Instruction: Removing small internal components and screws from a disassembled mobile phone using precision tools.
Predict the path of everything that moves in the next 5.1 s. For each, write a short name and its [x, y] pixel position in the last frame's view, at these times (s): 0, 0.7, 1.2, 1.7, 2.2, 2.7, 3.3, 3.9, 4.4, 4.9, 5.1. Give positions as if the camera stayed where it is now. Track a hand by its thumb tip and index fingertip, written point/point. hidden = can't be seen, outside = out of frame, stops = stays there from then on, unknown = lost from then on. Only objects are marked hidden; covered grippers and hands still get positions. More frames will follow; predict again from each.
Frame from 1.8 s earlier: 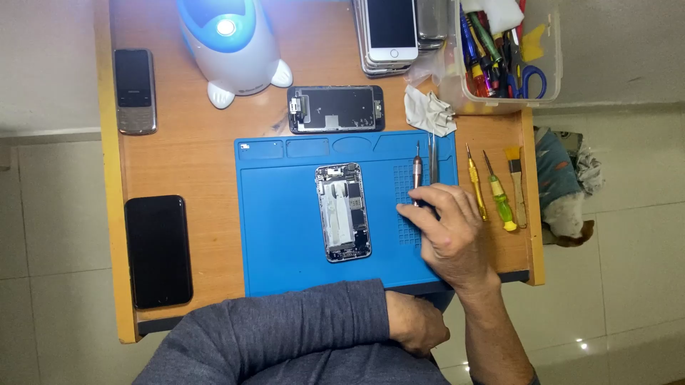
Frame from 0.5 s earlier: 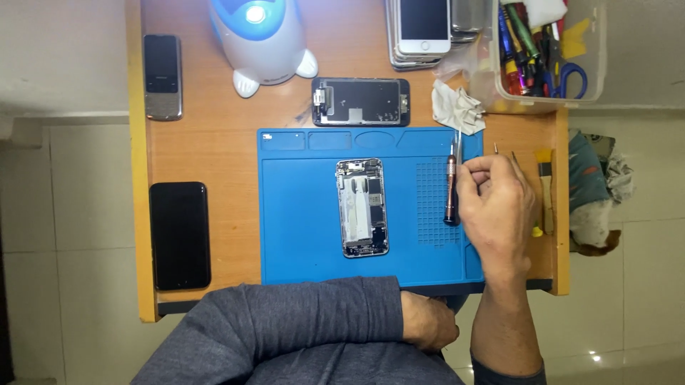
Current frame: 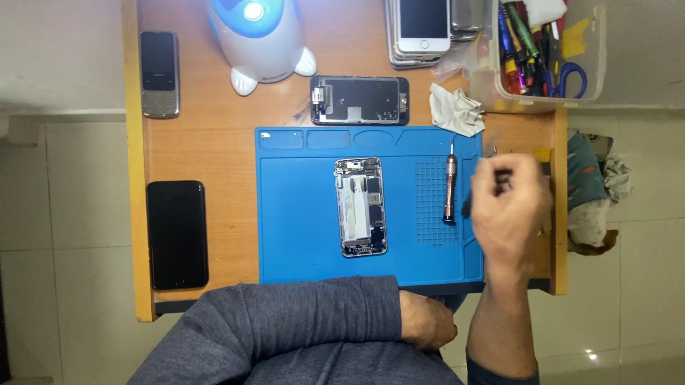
metal tweezers: [474, 192] [451, 187] [444, 161] [398, 157] [396, 160] [387, 162] [383, 162] [391, 161] [385, 164] [384, 164] [392, 162]
left hand: [431, 341]/[429, 339] [433, 345]/[435, 334] [427, 345]/[436, 331] [427, 344]/[435, 330] [415, 365]/[430, 335] [412, 358]/[431, 334] [420, 362]/[433, 334] [423, 358]/[435, 335] [418, 362]/[434, 335] [399, 355]/[428, 333] [403, 354]/[425, 333]
right hand: [484, 162]/[486, 166] [461, 193]/[446, 181] [420, 166]/[418, 159] [363, 166]/[369, 157] [360, 169]/[366, 159] [353, 170]/[359, 163] [351, 170]/[356, 163] [357, 165]/[361, 162] [351, 176]/[357, 166] [352, 174]/[358, 168] [357, 169]/[361, 164]

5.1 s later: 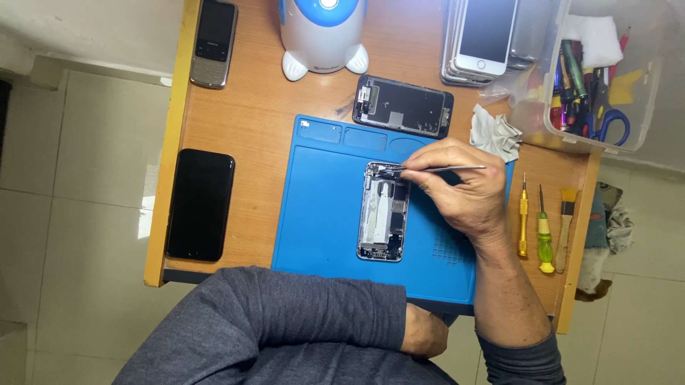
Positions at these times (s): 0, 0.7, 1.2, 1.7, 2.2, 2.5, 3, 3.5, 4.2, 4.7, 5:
copper-brown precision screwdriver: [484, 219] [484, 219] [484, 219] [484, 219] [484, 219] [484, 219] [484, 219] [484, 219] [503, 208] [480, 157] [474, 159]
metal tweezers: [439, 169] [467, 145] [468, 149] [473, 155] [516, 202] [505, 220] [509, 185] stops
small black phone camera module: [399, 171] [419, 154] [420, 152] stops
left hand: [391, 361]/[414, 344] [390, 365]/[412, 348] [405, 370]/[419, 345] [399, 369]/[418, 347] [426, 340]/[425, 340] [463, 367]/[458, 367] [375, 271]/[379, 248] [365, 256]/[366, 245] [368, 258]/[362, 241] [340, 141]/[332, 144] [303, 145]/[294, 145]
right hand: [400, 170]/[407, 165] [441, 143]/[444, 144] [440, 146]/[444, 148] [438, 151]/[444, 152] [505, 190]/[502, 175] [506, 229]/[505, 212] [492, 230]/[500, 209] [458, 234]/[466, 217] [485, 194]/[511, 176] [462, 137]/[494, 111] [452, 146]/[482, 120]

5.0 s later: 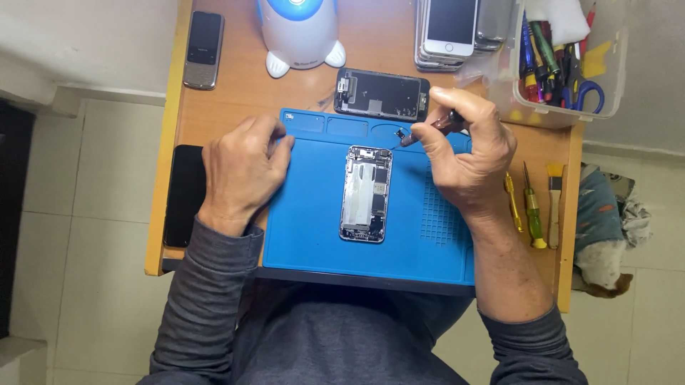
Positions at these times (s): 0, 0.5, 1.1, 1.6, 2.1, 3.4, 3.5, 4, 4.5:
copper-brown precision screwdriver: [432, 127] [409, 134] [406, 133] [401, 137] [393, 136] stops
right hand: [417, 121]/[438, 92] [395, 127]/[409, 107] [391, 130]/[404, 112] [386, 136]/[394, 119] [386, 133]/[386, 108] [375, 143]/[377, 100] [383, 137]/[377, 104] [378, 144]/[377, 105] [381, 139]/[380, 105]

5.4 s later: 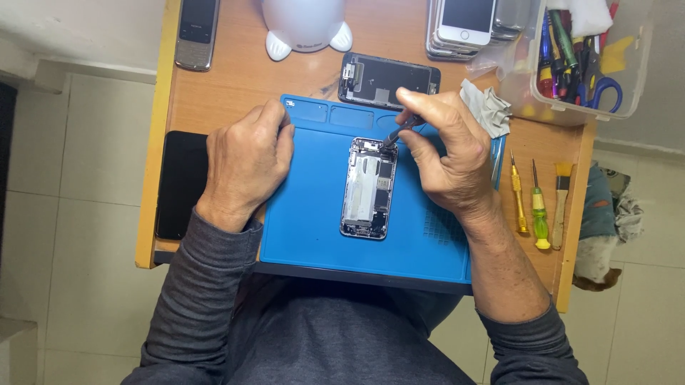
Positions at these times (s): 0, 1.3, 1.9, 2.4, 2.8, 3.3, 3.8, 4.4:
copper-brown precision screwdriver: [401, 129] [403, 131] [416, 110] [419, 110] [421, 110] [451, 107] [446, 124] [436, 123]
left hand: [287, 123]/[284, 130] [287, 123]/[284, 129] [332, 138]/[334, 132] [376, 153]/[367, 123] [379, 159]/[370, 122] [374, 150]/[365, 118] [369, 142]/[355, 144] [404, 211]/[387, 205]
right hand: [401, 125]/[400, 91] [401, 127]/[401, 97] [421, 104]/[432, 89] [423, 104]/[434, 88] [424, 102]/[434, 89] [457, 100]/[471, 75] [439, 114]/[445, 95] [430, 114]/[437, 97]

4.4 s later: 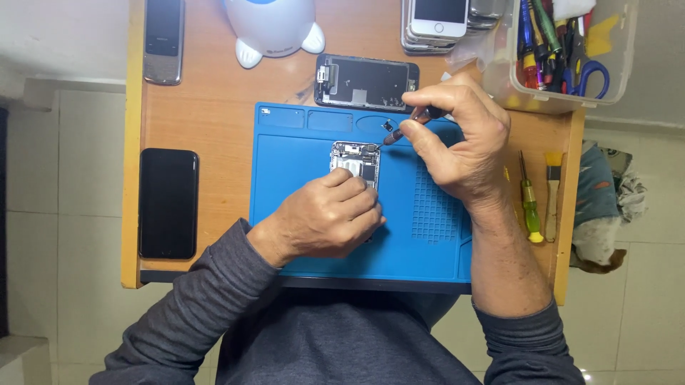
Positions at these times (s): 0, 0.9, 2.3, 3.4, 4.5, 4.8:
left hand: [386, 216]/[370, 211] [382, 209]/[365, 205] [352, 155]/[343, 131] [346, 143]/[341, 117] [337, 140]/[331, 137] [332, 141]/[328, 141]

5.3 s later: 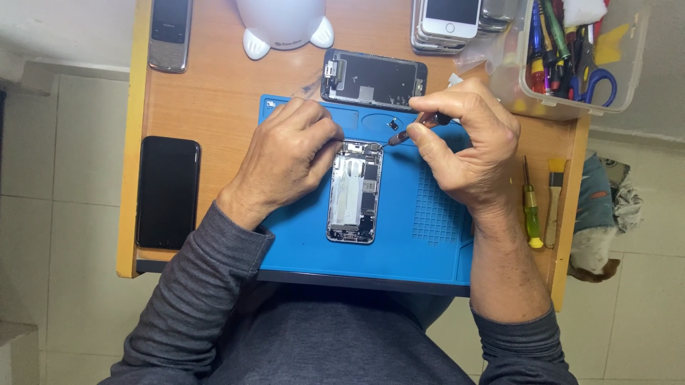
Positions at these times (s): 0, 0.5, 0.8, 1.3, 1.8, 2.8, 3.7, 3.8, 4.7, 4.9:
copper-brown precision screwdriver: [415, 128] [411, 129] [401, 130] [397, 130] [399, 126] stops
right hand: [411, 120]/[417, 102] [408, 121]/[412, 103] [395, 126]/[393, 98] [384, 140]/[383, 99] [398, 121]/[394, 79] [390, 125]/[394, 91] [405, 121]/[399, 79] [389, 125]/[392, 87] [399, 127]/[394, 82] [403, 124]/[398, 80]

